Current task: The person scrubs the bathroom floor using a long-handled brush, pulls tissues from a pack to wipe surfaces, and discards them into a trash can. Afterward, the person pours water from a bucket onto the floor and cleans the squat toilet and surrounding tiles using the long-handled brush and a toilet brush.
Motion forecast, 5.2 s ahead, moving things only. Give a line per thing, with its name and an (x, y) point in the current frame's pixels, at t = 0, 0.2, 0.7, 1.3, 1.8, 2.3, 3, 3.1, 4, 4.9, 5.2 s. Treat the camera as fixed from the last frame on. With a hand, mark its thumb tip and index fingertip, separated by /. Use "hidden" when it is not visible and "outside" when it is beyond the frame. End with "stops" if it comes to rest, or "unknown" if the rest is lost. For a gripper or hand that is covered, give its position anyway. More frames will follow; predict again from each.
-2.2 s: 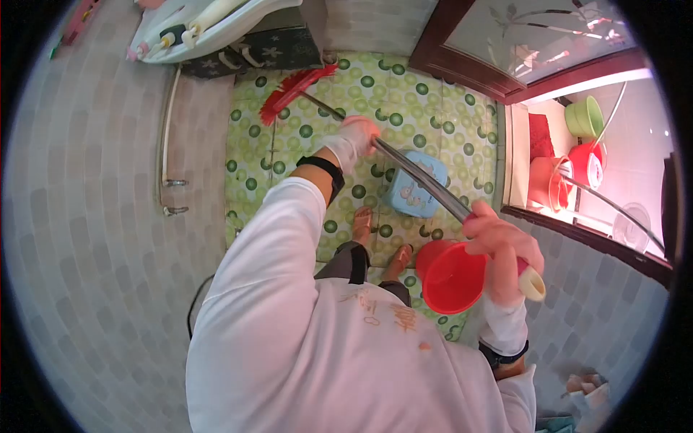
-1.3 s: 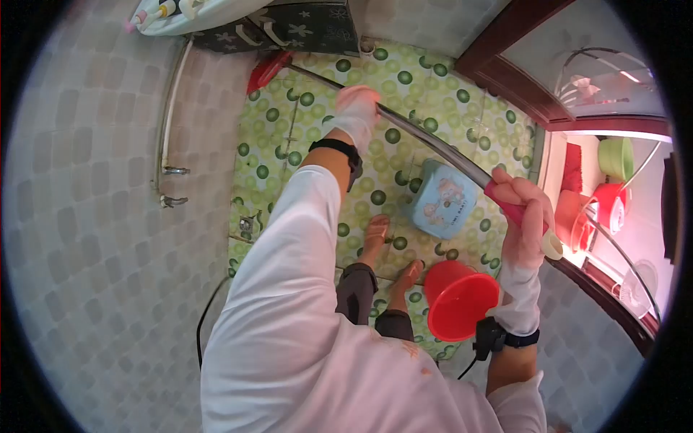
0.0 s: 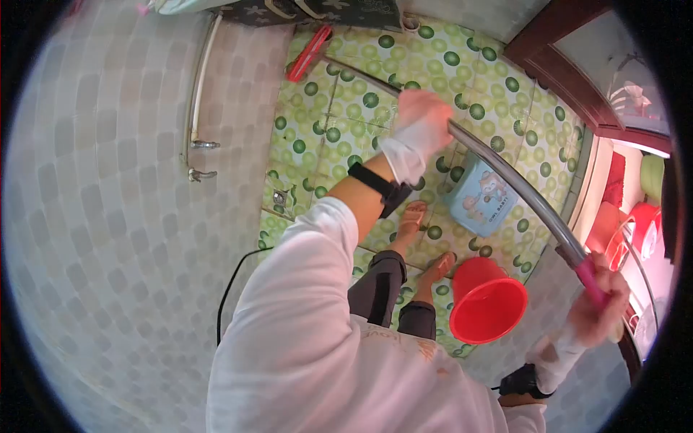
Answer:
long-handled red floor brush: (458, 133) (417, 176) (410, 219) (452, 280) (455, 327) (465, 358) (477, 385) (479, 405) outside outside outside
left hand: (441, 129)/(438, 124) (398, 153)/(394, 149) (400, 178)/(394, 174) (454, 232)/(449, 230) (457, 278)/(449, 275) (470, 322)/(463, 321) (494, 383)/(492, 378) (494, 382)/(492, 376) (423, 422)/(422, 418) outside (518, 393)/(522, 393)
right hand: (622, 295)/(610, 282) (550, 301)/(543, 293) (530, 356)/(530, 351) outside/(540, 419) outside unknown

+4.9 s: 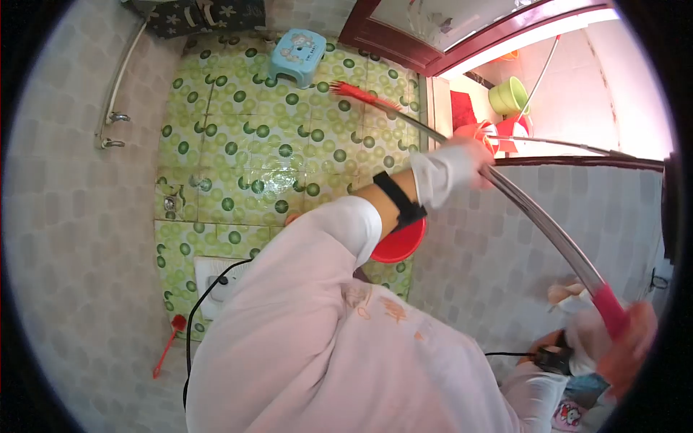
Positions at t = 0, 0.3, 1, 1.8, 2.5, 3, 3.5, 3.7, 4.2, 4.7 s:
long-handled red floor brush: (507, 188) (474, 189) (468, 153) (491, 148) (463, 125) (447, 120) (468, 123) (454, 127) (495, 176) (522, 201)
left hand: (487, 182)/(475, 170) (450, 185)/(453, 182) (456, 139)/(448, 146) (473, 137)/(464, 139) (446, 111)/(440, 116) (434, 109)/(429, 110) (451, 105)/(445, 113) (445, 116)/(439, 112) (489, 170)/(478, 174) (514, 194)/(509, 195)

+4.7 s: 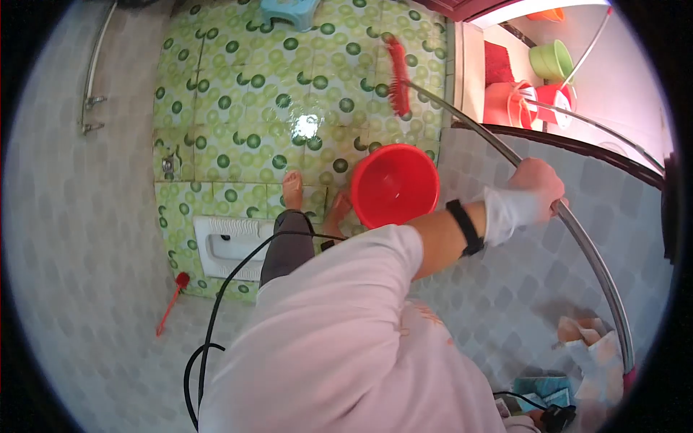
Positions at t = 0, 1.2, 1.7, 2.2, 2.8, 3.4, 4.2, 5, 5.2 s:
long-handled red floor brush: (559, 207) (381, 251) (397, 268) (398, 265) (370, 262) (320, 221) (197, 113) outside outside
left hand: (551, 201)/(545, 199) (370, 248)/(370, 240) (391, 263)/(390, 256) (383, 250)/(380, 244) (364, 235)/(361, 228) (322, 199)/(317, 197) (228, 106)/(225, 106) (195, 7)/(195, 10) outside/(174, 3)
right hand: (620, 348)/(622, 339) (564, 381)/(566, 361) (568, 393)/(561, 388) (573, 344)/(562, 339) (566, 329)/(549, 328) (594, 283)/(572, 283) unknown

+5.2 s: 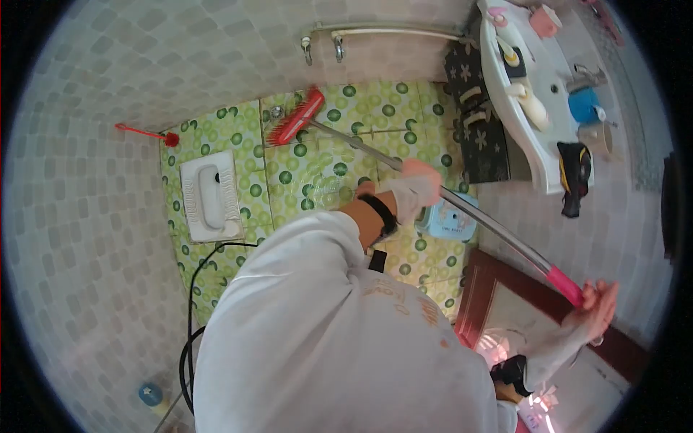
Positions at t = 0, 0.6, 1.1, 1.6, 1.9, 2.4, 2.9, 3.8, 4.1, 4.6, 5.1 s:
long-handled red floor brush: (446, 195) (462, 135) (459, 126) (460, 109) (399, 98) (353, 41) (350, 37) (351, 29) (372, 26) (372, 28) (379, 38)
left hand: (430, 190)/(426, 188) (447, 144)/(443, 141) (436, 137)/(432, 133) (443, 120)/(436, 118) (401, 116)/(394, 117) (360, 53)/(354, 56) (362, 54)/(357, 55) (365, 50)/(358, 54) (375, 42)/(368, 45) (378, 47)/(373, 50) (385, 62)/(378, 64)
right hand: (617, 283)/(606, 283) (641, 174)/(632, 175) (624, 144)/(615, 148) unknown

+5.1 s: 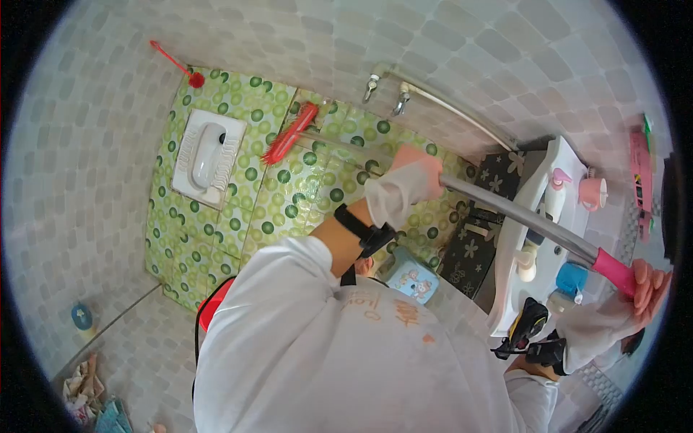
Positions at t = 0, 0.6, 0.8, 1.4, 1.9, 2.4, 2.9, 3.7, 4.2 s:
long-handled red floor brush: (448, 181) (436, 188) (451, 190) (453, 202) (447, 207) (441, 209) (434, 205) (459, 226) (460, 233)
left hand: (436, 184)/(429, 179) (425, 190)/(419, 189) (433, 193)/(427, 189) (438, 201)/(433, 196) (433, 207)/(427, 200) (425, 208)/(419, 202) (423, 206)/(416, 201) (438, 224)/(433, 217) (442, 231)/(437, 224)

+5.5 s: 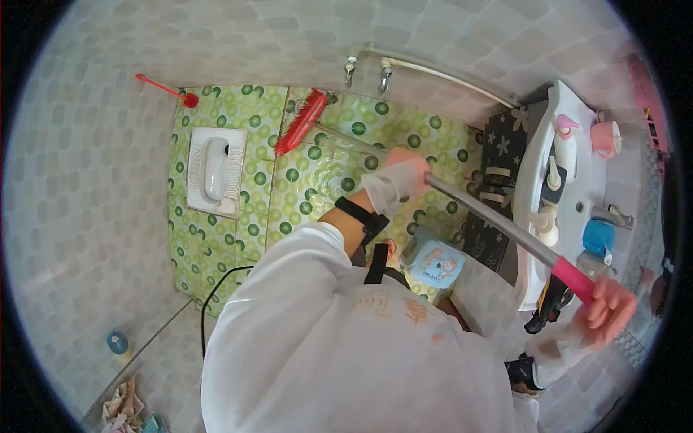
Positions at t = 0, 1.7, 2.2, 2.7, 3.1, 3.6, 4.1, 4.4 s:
long-handled red floor brush: (437, 184) (407, 191) (410, 163) (433, 187) (433, 194) (421, 213) (413, 219) (372, 189)
left hand: (420, 186)/(415, 182) (407, 195)/(401, 189) (406, 164)/(400, 160) (421, 190)/(416, 184) (426, 196)/(422, 191) (415, 209)/(408, 203) (410, 217)/(401, 212) (381, 188)/(376, 182)
right hand: (626, 304)/(611, 311) (641, 269)/(634, 272) (636, 289)/(628, 294) (614, 345)/(606, 349) (615, 352)/(609, 360) (633, 347)/(626, 338) unknown

